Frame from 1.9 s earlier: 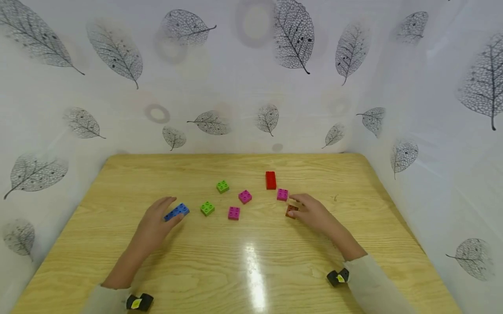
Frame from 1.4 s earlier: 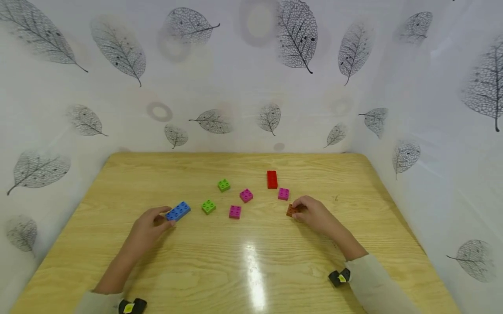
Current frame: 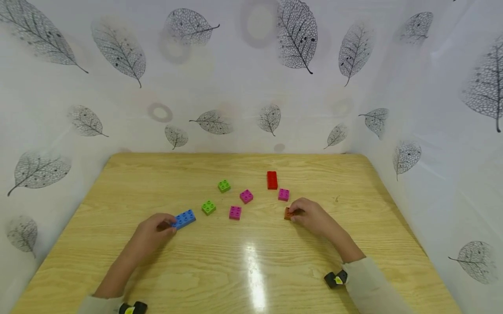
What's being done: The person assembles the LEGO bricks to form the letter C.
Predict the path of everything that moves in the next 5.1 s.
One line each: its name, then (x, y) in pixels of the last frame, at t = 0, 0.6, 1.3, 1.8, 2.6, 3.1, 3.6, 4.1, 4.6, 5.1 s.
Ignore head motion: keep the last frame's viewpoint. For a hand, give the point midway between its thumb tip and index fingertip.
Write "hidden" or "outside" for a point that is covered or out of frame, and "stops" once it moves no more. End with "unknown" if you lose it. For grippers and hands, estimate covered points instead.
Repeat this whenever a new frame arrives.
long blue LEGO brick: (184, 219) (199, 230) (220, 234) (235, 235) (249, 234) stops
square orange LEGO brick: (289, 214) (282, 218) (278, 222) (275, 226) (270, 228) (266, 229) stops
left hand: (175, 226) (190, 237) (211, 239) (227, 239) (241, 239) (244, 237) (245, 237) (244, 237) (244, 237) (235, 212)
right hand: (290, 217) (283, 222) (279, 225) (275, 229) (270, 232) (266, 234) stops

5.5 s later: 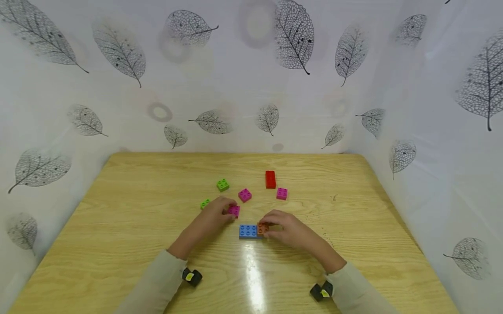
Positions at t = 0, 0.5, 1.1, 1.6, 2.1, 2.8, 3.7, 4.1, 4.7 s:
square magenta LEGO brick: (233, 211) (234, 211) (236, 225) (240, 229) (240, 228) (239, 228) stops
left hand: (236, 212) (237, 212) (238, 226) (241, 229) (241, 229) (242, 228) (210, 206) stops

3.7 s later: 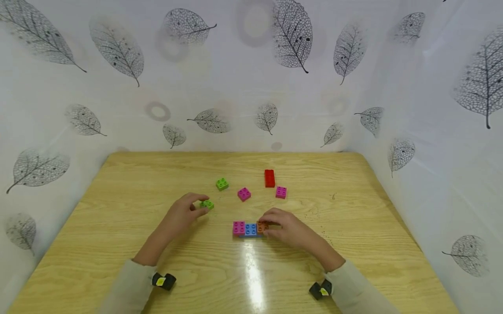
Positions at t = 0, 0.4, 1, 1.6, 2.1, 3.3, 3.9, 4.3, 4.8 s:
square lime green LEGO brick: (207, 205) (207, 204) (208, 205) (224, 210) (237, 223) (239, 224) stops
left hand: (209, 205) (206, 202) (208, 204) (223, 211) (238, 222) (241, 224) (240, 220) (234, 207) (237, 197)

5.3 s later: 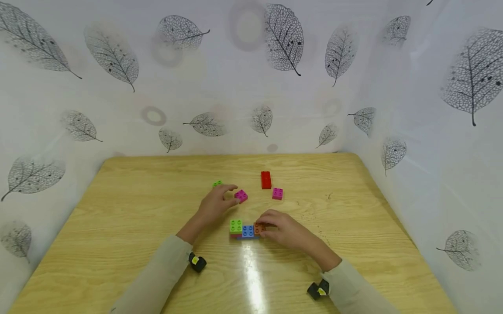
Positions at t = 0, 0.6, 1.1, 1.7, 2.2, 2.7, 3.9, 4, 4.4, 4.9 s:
square magenta LEGO brick: (240, 196) (241, 195) (237, 197) (235, 209) (235, 220) (235, 222) stops
left hand: (238, 194) (242, 195) (238, 197) (236, 209) (235, 220) (237, 222) (235, 217) (231, 212) (222, 197) (217, 184)

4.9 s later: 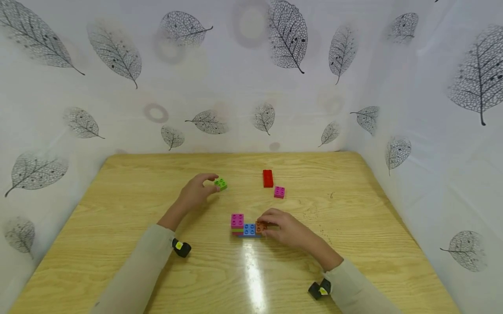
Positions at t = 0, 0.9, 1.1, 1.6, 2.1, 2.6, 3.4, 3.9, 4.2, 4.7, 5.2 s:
square lime green LEGO brick: (221, 184) (221, 185) (220, 186) (222, 190) (227, 201) (234, 212) (237, 217) stops
left hand: (218, 182) (221, 184) (220, 184) (222, 190) (228, 201) (236, 215) (238, 217) (238, 217) (238, 217) (233, 216) (233, 217)
right hand: (258, 229) (258, 230) (258, 230) (258, 230) (258, 230) (258, 229) (258, 229) (258, 229) (258, 229) (249, 216) (239, 217)

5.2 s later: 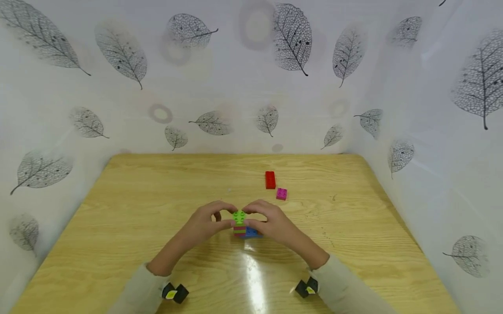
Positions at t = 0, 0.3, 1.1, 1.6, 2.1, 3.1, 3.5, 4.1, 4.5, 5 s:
long red LEGO brick: (270, 180) (270, 180) (270, 180) (270, 180) (270, 180) (269, 180) (269, 178) (268, 178) (266, 176) (260, 177)
right hand: (242, 218) (241, 219) (241, 220) (242, 220) (254, 204) (267, 177) (265, 180) (265, 181) (266, 179) (261, 178)

